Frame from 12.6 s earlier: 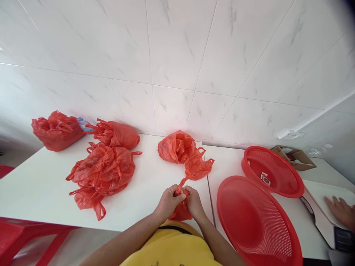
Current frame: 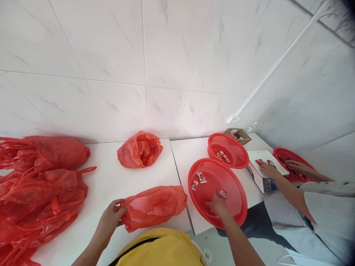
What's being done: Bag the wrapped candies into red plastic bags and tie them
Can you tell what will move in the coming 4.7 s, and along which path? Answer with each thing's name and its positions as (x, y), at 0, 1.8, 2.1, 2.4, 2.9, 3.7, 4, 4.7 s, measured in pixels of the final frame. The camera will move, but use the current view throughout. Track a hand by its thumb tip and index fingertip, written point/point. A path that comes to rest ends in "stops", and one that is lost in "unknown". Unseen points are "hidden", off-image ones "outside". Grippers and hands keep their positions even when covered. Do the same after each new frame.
red plastic bag: (154, 207) (156, 194) (154, 194) (155, 195) (148, 191) (145, 197) (144, 197) (147, 197)
handful of wrapped candies: (208, 192) (204, 185) (175, 205) (139, 205) (139, 205) (129, 203) (125, 210) (131, 207)
left hand: (130, 202)/(127, 201) (133, 208)/(124, 203) (135, 208)/(129, 202) (135, 210)/(130, 202) (126, 203)/(120, 199) (114, 200)/(117, 188) (113, 199)/(115, 184) (115, 208)/(122, 187)
right hand: (209, 200)/(211, 195) (200, 178)/(201, 178) (174, 188)/(174, 185) (161, 182)/(161, 182) (171, 180)/(179, 168) (170, 184)/(171, 191) (173, 181)/(170, 181) (171, 190)/(173, 177)

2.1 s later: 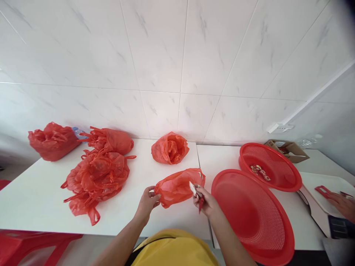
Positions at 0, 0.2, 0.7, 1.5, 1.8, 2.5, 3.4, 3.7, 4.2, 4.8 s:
red plastic bag: (177, 187) (178, 188) (173, 182) (170, 186) (170, 186) (172, 187) (174, 184) stops
handful of wrapped candies: (197, 195) (168, 185) (168, 185) (160, 182) (158, 185) (161, 186) (164, 179) (164, 179) (164, 178) (172, 176)
left hand: (161, 193)/(157, 188) (161, 195)/(158, 188) (155, 186)/(151, 183) (147, 181)/(150, 173) (147, 180)/(149, 169) (147, 188)/(153, 173) (149, 187)/(157, 173) (149, 187)/(157, 173) (149, 186)/(156, 173) (152, 184)/(156, 171)
right hand: (196, 187)/(197, 185) (185, 178)/(184, 179) (194, 179)/(203, 170) (193, 181)/(193, 188) (196, 179)/(193, 179) (193, 188)/(196, 177) (193, 186)/(199, 175) stops

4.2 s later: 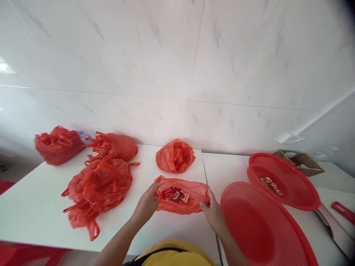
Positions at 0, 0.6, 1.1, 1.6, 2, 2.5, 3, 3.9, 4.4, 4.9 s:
left hand: (156, 198)/(163, 183) (158, 196)/(163, 182) (159, 196)/(163, 182) (158, 197)/(162, 183) (158, 197)/(162, 182) (156, 196)/(162, 182) (157, 195)/(164, 182) (155, 195)/(163, 181) (158, 193)/(165, 178) (162, 192)/(166, 179)
right hand: (202, 200)/(208, 186) (205, 201)/(209, 185) (205, 202)/(209, 185) (204, 202)/(207, 185) (202, 199)/(205, 183) (203, 200)/(205, 180) (205, 199)/(206, 181) (202, 196)/(206, 184) (206, 194)/(212, 182) (215, 199)/(217, 192)

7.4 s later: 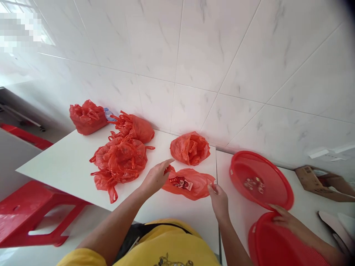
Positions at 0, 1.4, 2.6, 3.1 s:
red plastic bag: (187, 184) (193, 209) (185, 207) (179, 209)
left hand: (165, 172)/(173, 160) (186, 196)/(187, 201) (162, 199)/(164, 197) (173, 213)/(180, 206)
right hand: (209, 185)/(210, 186) (197, 196)/(191, 202) (211, 201)/(208, 198) unknown

